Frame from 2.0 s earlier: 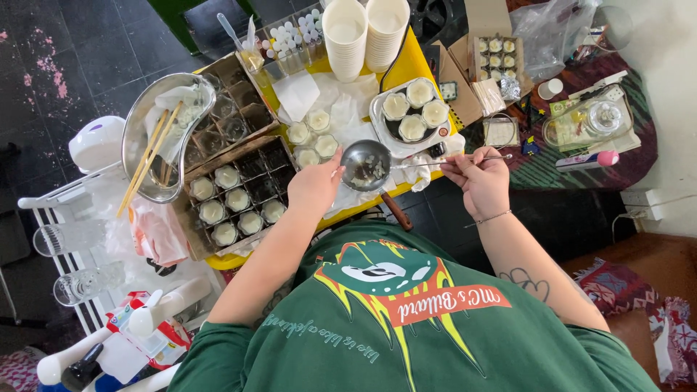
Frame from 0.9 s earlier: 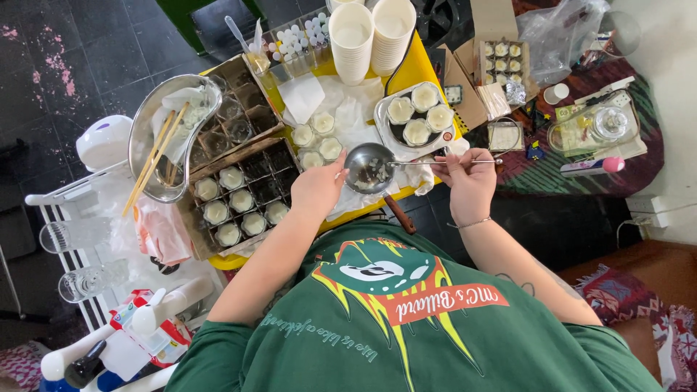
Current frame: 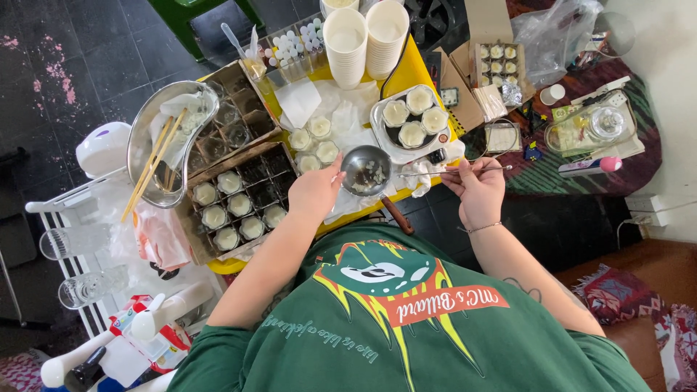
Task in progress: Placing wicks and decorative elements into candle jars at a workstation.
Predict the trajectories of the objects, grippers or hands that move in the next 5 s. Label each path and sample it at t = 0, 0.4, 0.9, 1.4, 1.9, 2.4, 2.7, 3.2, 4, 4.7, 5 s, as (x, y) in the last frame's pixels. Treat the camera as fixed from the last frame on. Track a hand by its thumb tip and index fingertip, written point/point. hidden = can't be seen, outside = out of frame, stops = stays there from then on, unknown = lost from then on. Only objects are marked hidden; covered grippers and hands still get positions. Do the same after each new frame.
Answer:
long metal stirring spatula: (453, 172) (420, 165) (444, 173) (430, 165) (445, 166) (441, 166) (455, 167) (430, 170) (416, 181) (433, 171) (442, 169)
right hand: (465, 161)/(475, 167) (427, 163)/(439, 169) (448, 168)/(461, 176) (439, 159)/(450, 165) (457, 160)/(467, 167) (451, 160)/(461, 167) (467, 160)/(478, 166) (434, 167)/(446, 173) (422, 182)/(429, 190) (438, 162)/(450, 168) (445, 160)/(457, 167)

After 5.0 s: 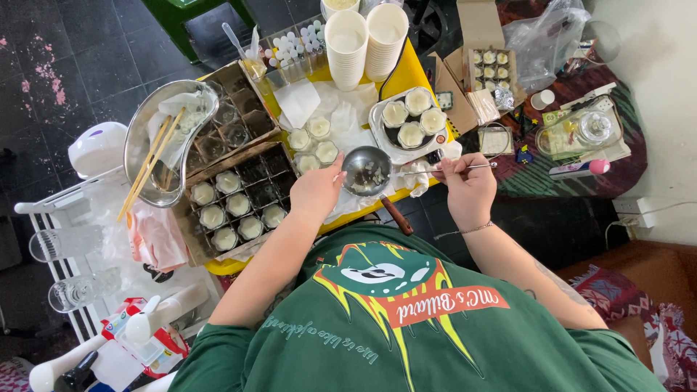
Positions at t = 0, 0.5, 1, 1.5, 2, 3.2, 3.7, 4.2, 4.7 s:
long metal stirring spatula: (444, 170) (505, 164) (511, 173) (527, 171) (531, 170) (443, 156) (443, 168) (434, 185) (420, 192)
small glass candle jar: (418, 101) (418, 101) (418, 101) (420, 105) (424, 103) (348, 174) (353, 186) (362, 192) (362, 196)
crumpled white tissue: hidden (322, 168) (404, 111) hidden hidden (332, 184) (327, 195) (339, 201) (339, 204)
left hand: (344, 174)/(344, 155) (339, 157)/(327, 170) (411, 122)/(414, 102) (407, 106)/(412, 104) (416, 117)/(416, 94) (355, 192)/(342, 160) (362, 208)/(352, 173) (365, 207)/(351, 178) (364, 211)/(353, 182)
right hand: (447, 161)/(459, 167) (524, 152)/(537, 162) (533, 162)/(542, 171) (549, 164)/(556, 172) (553, 163)/(559, 172) (467, 141)/(476, 147) (472, 151)/(474, 158) (439, 176)/(454, 178) (420, 187)/(437, 189)

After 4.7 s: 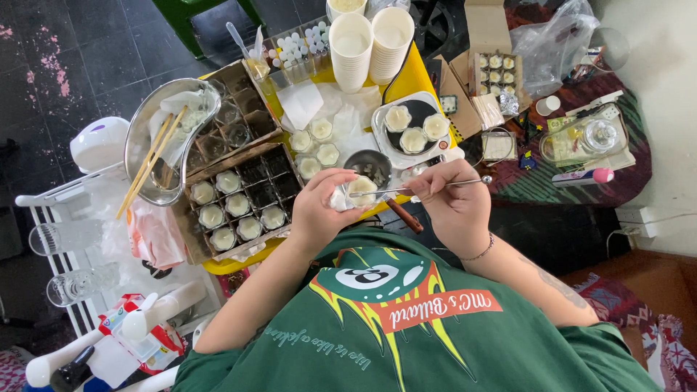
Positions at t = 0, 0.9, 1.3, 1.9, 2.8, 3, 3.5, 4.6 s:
long metal stirring spatula: (419, 188) (396, 213) (396, 202) (393, 197) (405, 174) (412, 172) (425, 170) (422, 165)
small glass candle jar: (362, 192) (366, 186) (365, 184) (361, 178) (365, 176) (360, 181) hidden hidden
crumpled white tissue: (339, 199) (345, 196) (346, 192) (349, 181) hidden hidden hidden hidden
left hand: (363, 207)/(353, 177) (368, 205)/(358, 174) (367, 202)/(356, 171) (366, 196)/(354, 167) (350, 194)/(349, 175) (347, 191)/(345, 172) (359, 176)/(368, 160) (348, 168)/(356, 153)
right hand: (419, 184)/(436, 186) (386, 221)/(386, 219) (390, 204)/(398, 207) (385, 200)/(394, 200) (403, 174)/(411, 178) (410, 169)/(420, 174) (419, 166)/(428, 170) (417, 160)/(429, 164)

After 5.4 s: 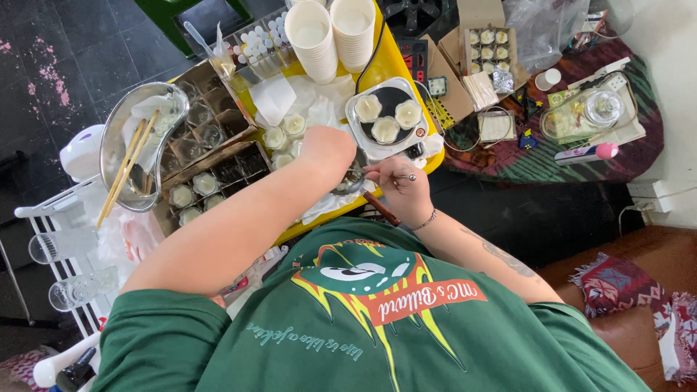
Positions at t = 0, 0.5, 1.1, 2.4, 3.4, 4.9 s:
long metal stirring spatula: (383, 175) (390, 171) (408, 169) (431, 175) (434, 171) (461, 179)
small glass candle jar: hidden hidden (332, 158) (315, 167) (326, 131) (402, 99)
crumpled white tissue: hidden hidden (312, 147) (297, 160) (300, 125) (404, 79)
left hand: (332, 164)/(336, 161) (315, 174)/(319, 160) (325, 178)/(328, 147) (313, 186)/(315, 161) (324, 155)/(324, 121) (391, 113)/(404, 86)
right hand: (378, 173)/(384, 178) (382, 173)/(393, 177) (412, 166)/(425, 168) (440, 170)/(454, 174) (443, 171)/(457, 172) (468, 179)/(480, 183)

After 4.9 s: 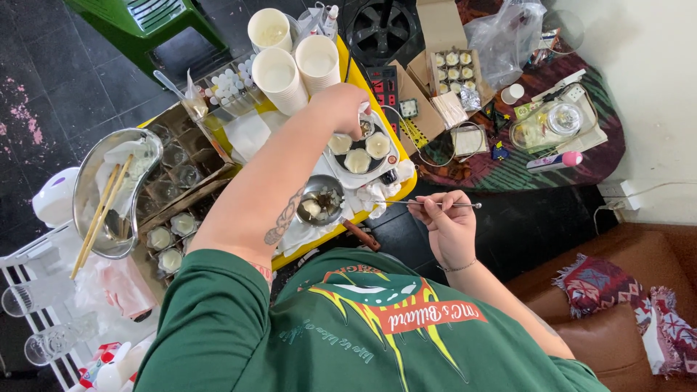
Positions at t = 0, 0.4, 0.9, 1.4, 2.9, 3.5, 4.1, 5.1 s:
long metal stirring spatula: (425, 204) (427, 202) (428, 203) (430, 208) (334, 233) (332, 242) (298, 257) (307, 266)
small glass candle jar: (340, 143) (340, 143) (340, 143) (337, 143) (286, 222) (288, 223) (288, 223) (293, 226)
crumpled white tissue: (364, 108) (338, 101) (318, 146) (321, 143) (263, 236) (264, 236) (266, 237) (276, 240)
left hand: (354, 141)/(365, 114) (344, 117)/(350, 103) (336, 166)/(331, 124) (335, 162)/(335, 133) (288, 241)/(271, 212) (291, 242)/(274, 215) (290, 244)/(271, 215) (292, 246)/(278, 216)
right hand: (431, 203)/(443, 206) (433, 201)/(445, 205) (432, 201)/(445, 206) (436, 207)/(447, 211) (338, 234)/(352, 235) (336, 241)/(348, 247) (299, 256)/(300, 262) (310, 272)/(305, 275)

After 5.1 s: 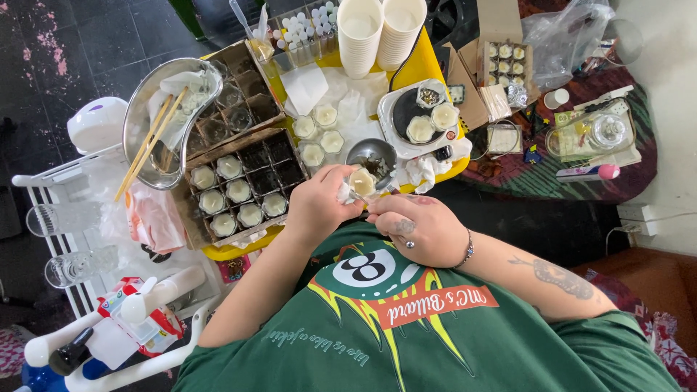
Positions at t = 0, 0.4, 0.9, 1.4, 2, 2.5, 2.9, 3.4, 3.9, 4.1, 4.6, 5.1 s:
long metal stirring spatula: (383, 220) (386, 189) (412, 163) (428, 161) (431, 160) (419, 162) (414, 163) (417, 156) (414, 159) (413, 159) (417, 155) (414, 162)
small glass candle jar: (362, 183) (357, 171) (364, 174) (372, 166) hidden hidden hidden hidden hidden hidden hidden hidden
crumpled white tissue: (345, 193) (348, 170) hidden hidden hidden hidden hidden hidden hidden hidden hidden hidden
left hand: (360, 202)/(352, 169) (356, 189)/(346, 159) (350, 181)/(349, 163) (358, 174)/(357, 160) (362, 151)/(365, 145) (337, 170)/(342, 160) (338, 170)/(344, 161) (336, 176)/(339, 161) (336, 177)/(339, 162) (337, 173)/(342, 164) (339, 174)/(345, 166) (340, 163)/(354, 149)
right hand: (384, 227)/(383, 227) (379, 191)/(391, 195) (405, 162)/(414, 167) (422, 159)/(431, 162) (430, 158)/(440, 159) (421, 160)/(432, 161) (412, 162)/(423, 164) (424, 151)/(435, 156) (417, 154)/(427, 160) (416, 153)/(424, 158) (420, 150)/(429, 155) (406, 160)/(418, 164)

